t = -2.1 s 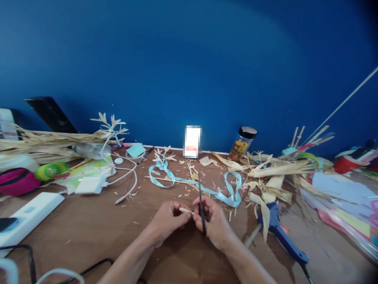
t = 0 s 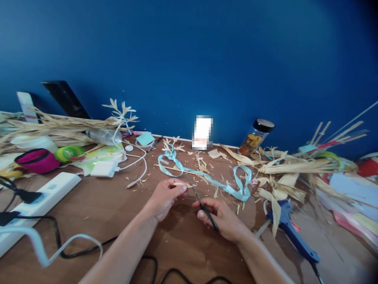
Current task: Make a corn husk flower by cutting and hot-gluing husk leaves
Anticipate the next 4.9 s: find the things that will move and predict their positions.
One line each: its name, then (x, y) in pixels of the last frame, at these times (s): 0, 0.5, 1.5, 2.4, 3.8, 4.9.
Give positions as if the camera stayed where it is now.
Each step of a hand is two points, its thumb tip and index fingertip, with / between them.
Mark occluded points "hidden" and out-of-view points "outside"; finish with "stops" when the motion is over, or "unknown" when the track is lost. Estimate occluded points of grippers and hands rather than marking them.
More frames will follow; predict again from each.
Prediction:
small corn husk leaf: (182, 185) (183, 185) (182, 185) (182, 186) (188, 178) (200, 180)
left hand: (188, 187)/(187, 186) (188, 187)/(185, 188) (188, 188)/(187, 188) (187, 189)/(185, 190) (190, 181)/(194, 185) (207, 183)/(208, 181)
right hand: (197, 213)/(193, 208) (197, 214)/(192, 208) (197, 216)/(193, 210) (196, 217)/(193, 212) (204, 219)/(206, 203) (200, 218)/(202, 199)

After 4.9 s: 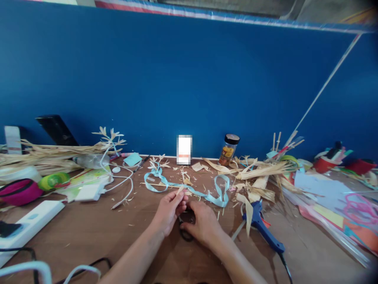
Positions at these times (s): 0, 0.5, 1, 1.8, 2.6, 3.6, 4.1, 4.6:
small corn husk leaf: (180, 191) (184, 200) (187, 203) (185, 201) (184, 203) (187, 202) (181, 194) (186, 198)
left hand: (186, 192)/(187, 191) (190, 200)/(190, 198) (186, 202)/(187, 202) (183, 202)/(183, 201) (181, 201)/(182, 197) (184, 203)/(184, 200) (177, 196)/(176, 193) (183, 199)/(183, 195)
right hand: (183, 228)/(185, 210) (189, 201)/(188, 203) (191, 200)/(192, 204) (190, 203)/(191, 196) (189, 203)/(190, 195) (197, 195)/(193, 193) (196, 201)/(191, 200) (195, 199)/(192, 200)

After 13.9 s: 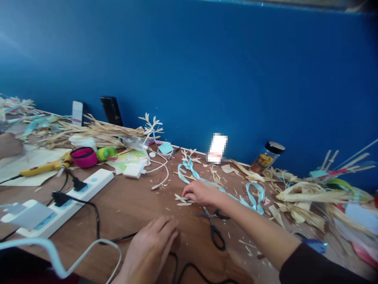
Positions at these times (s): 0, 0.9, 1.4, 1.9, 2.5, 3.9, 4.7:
small corn husk leaf: hidden hidden hidden hidden (189, 206) (168, 205) (180, 199)
left hand: (172, 232)/(179, 226) (177, 203)/(182, 205) (179, 208)/(183, 211) (181, 208)/(184, 211) (185, 208)/(187, 206) (170, 215)/(168, 212) (183, 209)/(182, 205)
right hand: (188, 196)/(184, 198) (216, 186)/(213, 186) (219, 195)/(216, 195) (229, 194)/(226, 194) (232, 210)/(229, 211) (193, 200)/(191, 198) (199, 210)/(194, 211)

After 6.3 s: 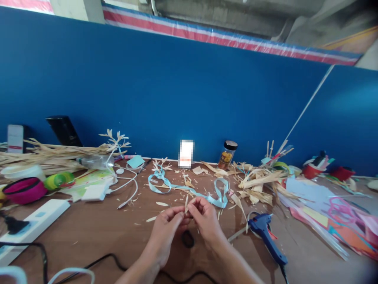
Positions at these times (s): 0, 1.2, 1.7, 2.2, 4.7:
small corn husk leaf: (186, 204) (185, 200) (173, 194) (172, 193) hidden
small corn husk leaf: (187, 208) (186, 203) (195, 202) (192, 220) (194, 228)
left hand: (187, 211)/(188, 208) (187, 206)/(188, 207) (177, 199)/(175, 199) (177, 199)/(174, 198) unknown
right hand: (189, 204)/(190, 208) (187, 203)/(188, 206) (196, 200)/(196, 201) (195, 221)/(195, 218) (266, 239)/(270, 238)

